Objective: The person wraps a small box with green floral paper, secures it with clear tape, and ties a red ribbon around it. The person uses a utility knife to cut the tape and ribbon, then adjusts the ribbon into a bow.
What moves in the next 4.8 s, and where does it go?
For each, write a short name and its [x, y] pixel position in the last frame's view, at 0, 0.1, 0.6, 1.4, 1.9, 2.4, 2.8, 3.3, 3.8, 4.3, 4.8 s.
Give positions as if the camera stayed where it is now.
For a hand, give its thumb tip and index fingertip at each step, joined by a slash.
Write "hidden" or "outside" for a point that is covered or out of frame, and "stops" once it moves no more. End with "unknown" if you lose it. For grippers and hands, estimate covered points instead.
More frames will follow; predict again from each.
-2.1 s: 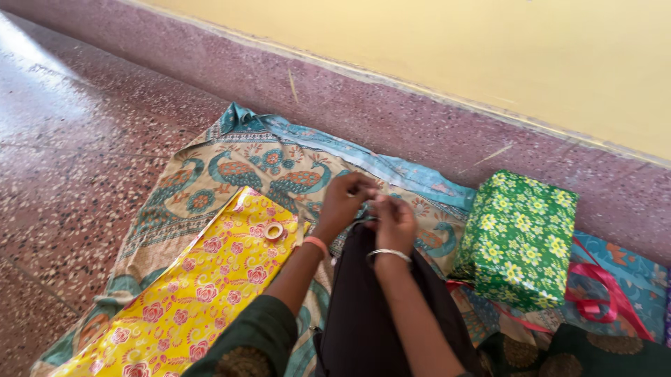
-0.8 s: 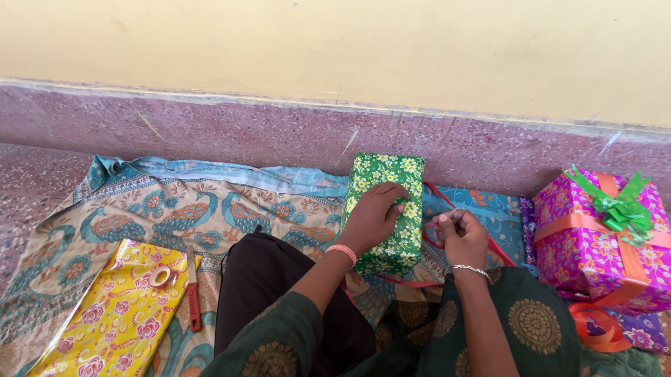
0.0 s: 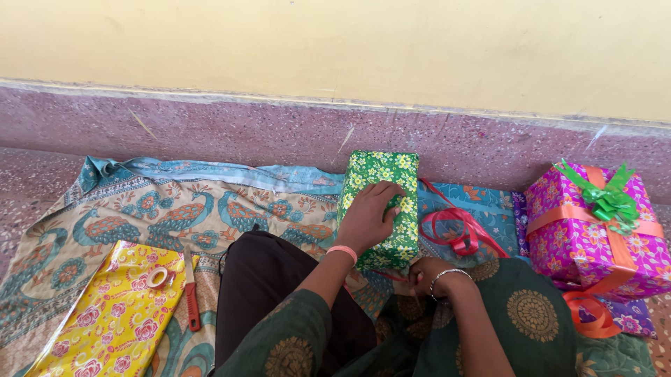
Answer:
red ribbon: [456, 232] [455, 233] [452, 229] [420, 217] [411, 201] [388, 200] [391, 199] [403, 204] [424, 198] [462, 199] [461, 212]
left hand: [397, 210]/[402, 194] [397, 210]/[403, 195] [394, 194]/[404, 197] [414, 210]/[416, 203] [395, 186]/[386, 195] [356, 194]/[353, 193] [352, 199]/[352, 194] [390, 202]/[391, 197] [368, 196]/[367, 191] [388, 196]/[386, 191] [395, 202]/[395, 196]
right hand: [416, 296]/[416, 287] [417, 289]/[416, 282] [488, 202]/[491, 205] [434, 196]/[437, 200] [433, 194]/[434, 201] [424, 200]/[425, 202] [426, 203]/[431, 203] [421, 204]/[424, 204] [480, 207]/[483, 205] [541, 208]/[541, 213] [407, 196]/[407, 199]

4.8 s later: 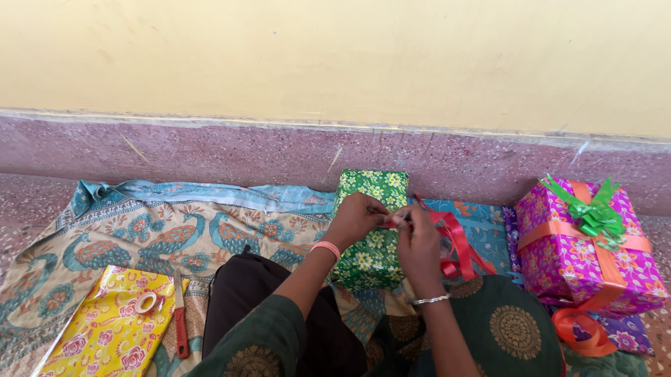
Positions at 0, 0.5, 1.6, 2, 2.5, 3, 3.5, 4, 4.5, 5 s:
left hand: [387, 220]/[387, 214] [367, 217]/[371, 206] [369, 223]/[373, 221] [370, 225]/[371, 220] [369, 224]/[371, 214] [372, 225]/[372, 221] [369, 228]/[372, 223] [365, 229]/[369, 217] [369, 227]/[372, 221] [369, 228]/[369, 226]
right hand: [397, 215]/[398, 218] [388, 219]/[391, 220] [381, 223]/[384, 219] [378, 224]/[382, 220] [379, 226]/[381, 222] [383, 242]/[380, 234] [387, 249]/[387, 245] [391, 243]/[392, 234] [385, 242]/[377, 231] [392, 248]/[385, 243]

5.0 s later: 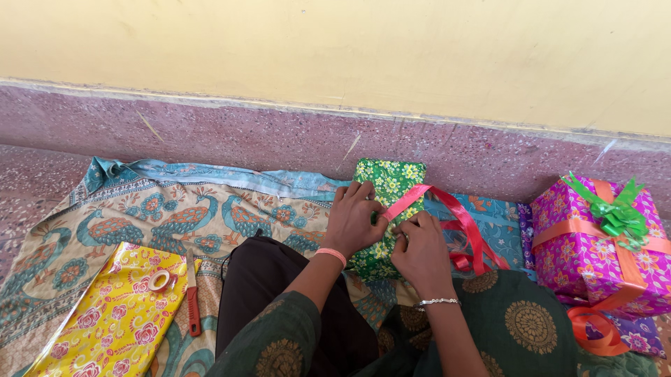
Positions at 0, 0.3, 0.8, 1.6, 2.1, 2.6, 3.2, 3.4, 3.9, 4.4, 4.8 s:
red ribbon: [459, 222] [461, 221] [451, 205] [402, 207] [398, 209] [462, 228] [462, 229] [463, 230] [465, 231] [467, 230] [419, 214]
left hand: [381, 216]/[382, 214] [376, 217]/[382, 205] [380, 198]/[367, 167] [373, 218]/[370, 216] [368, 202]/[366, 204] [371, 205]/[367, 201] [376, 212]/[366, 198] [373, 211]/[366, 197] [374, 211]/[367, 198] [384, 214]/[367, 197] [380, 205]/[350, 183]
right hand: [404, 237]/[397, 233] [406, 232]/[403, 230] [435, 220]/[436, 217] [416, 215]/[414, 189] [423, 215]/[415, 210] [413, 229]/[395, 207] [408, 234]/[391, 217] [407, 233]/[392, 216] [410, 236]/[390, 221] [409, 233]/[393, 220] [430, 224]/[426, 215]

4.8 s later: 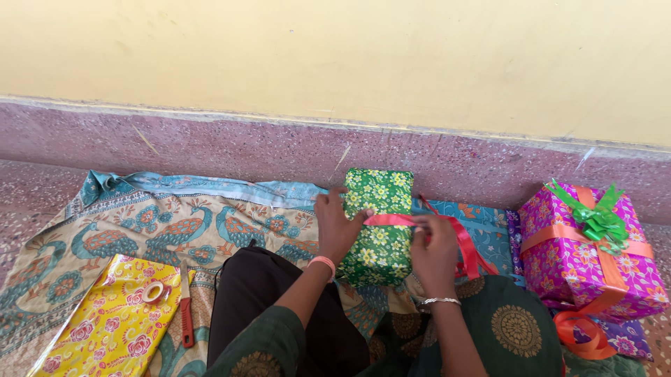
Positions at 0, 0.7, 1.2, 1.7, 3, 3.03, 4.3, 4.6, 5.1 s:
green floral wrapped box: [375, 226] [380, 226] [359, 216] [358, 216] [362, 220] [362, 221] [380, 227] stops
red ribbon: [409, 221] [414, 219] [388, 209] [387, 207] [449, 240] [450, 240] [457, 246] [452, 245] [449, 244]
left hand: [371, 213]/[342, 192] [373, 213]/[335, 195] [336, 208]/[330, 227] [328, 210]/[328, 228] [337, 213]/[332, 234] [338, 213]/[334, 233] [362, 219]/[366, 197] [365, 220]/[365, 192] [367, 221]/[361, 194]
right hand: [420, 231]/[416, 222] [418, 233]/[432, 209] [412, 226]/[411, 220] [422, 217]/[420, 213] [384, 216]/[384, 208] [384, 216]/[384, 209] [401, 217]/[400, 215] [391, 213]/[392, 210] [381, 218]/[387, 202]

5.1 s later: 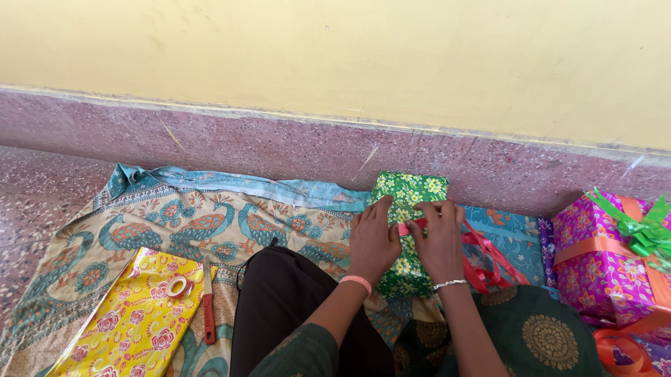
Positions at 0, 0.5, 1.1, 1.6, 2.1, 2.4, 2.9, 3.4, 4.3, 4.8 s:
red ribbon: [480, 254] [482, 252] [486, 255] [485, 255] [481, 251] [470, 245] [488, 253] stops
small roll of clear tape: [177, 286] [177, 286] [177, 286] [177, 286] [177, 286] [177, 286] [182, 288] [187, 290] [281, 199] [421, 197]
red-handled knife: [208, 301] [208, 301] [208, 301] [208, 301] [208, 301] [208, 301] [208, 301] [201, 280] [319, 201] [442, 199]
left hand: [394, 226]/[389, 197] [391, 228]/[391, 201] [402, 234]/[389, 225] [395, 224]/[391, 221] [386, 213]/[383, 209] [342, 199]/[339, 189] [207, 279]/[196, 261] [195, 297]/[186, 276] [293, 200]/[283, 187] [422, 204]/[416, 185]
right hand: [409, 223]/[416, 208] [414, 222]/[426, 207] [432, 223]/[434, 210] [425, 228]/[419, 216] [419, 229]/[412, 216] [379, 229]/[372, 211] [227, 292]/[226, 277] [220, 312]/[219, 290] [332, 219]/[327, 213] [442, 223]/[440, 211]

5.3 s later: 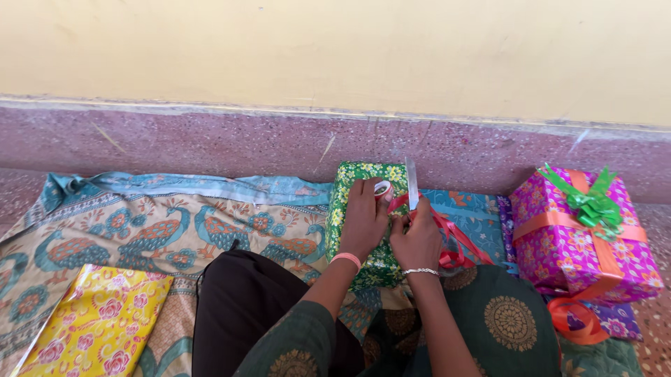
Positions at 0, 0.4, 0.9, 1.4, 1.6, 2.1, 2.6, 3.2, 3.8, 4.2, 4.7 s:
small roll of clear tape: [383, 190] [381, 192] [377, 194] [377, 194] [376, 191] [381, 196] [386, 200] stops
red-handled knife: [413, 194] [392, 192] [386, 194] [388, 193] [396, 190] [399, 186] [407, 188] stops
left hand: [387, 197]/[382, 181] [388, 201]/[381, 182] [387, 202]/[380, 183] [374, 203]/[380, 182] [375, 197]/[380, 178] [378, 195]/[385, 191] [379, 200]/[391, 191] [389, 200]/[387, 194] [390, 201]/[388, 197] [390, 204]/[390, 197] [385, 202]/[388, 195]
right hand: [395, 216]/[410, 208] [393, 212]/[403, 209] [390, 211]/[402, 211] [391, 215]/[406, 207] [392, 212]/[407, 208] [388, 205]/[403, 194] [395, 205]/[404, 202] stops

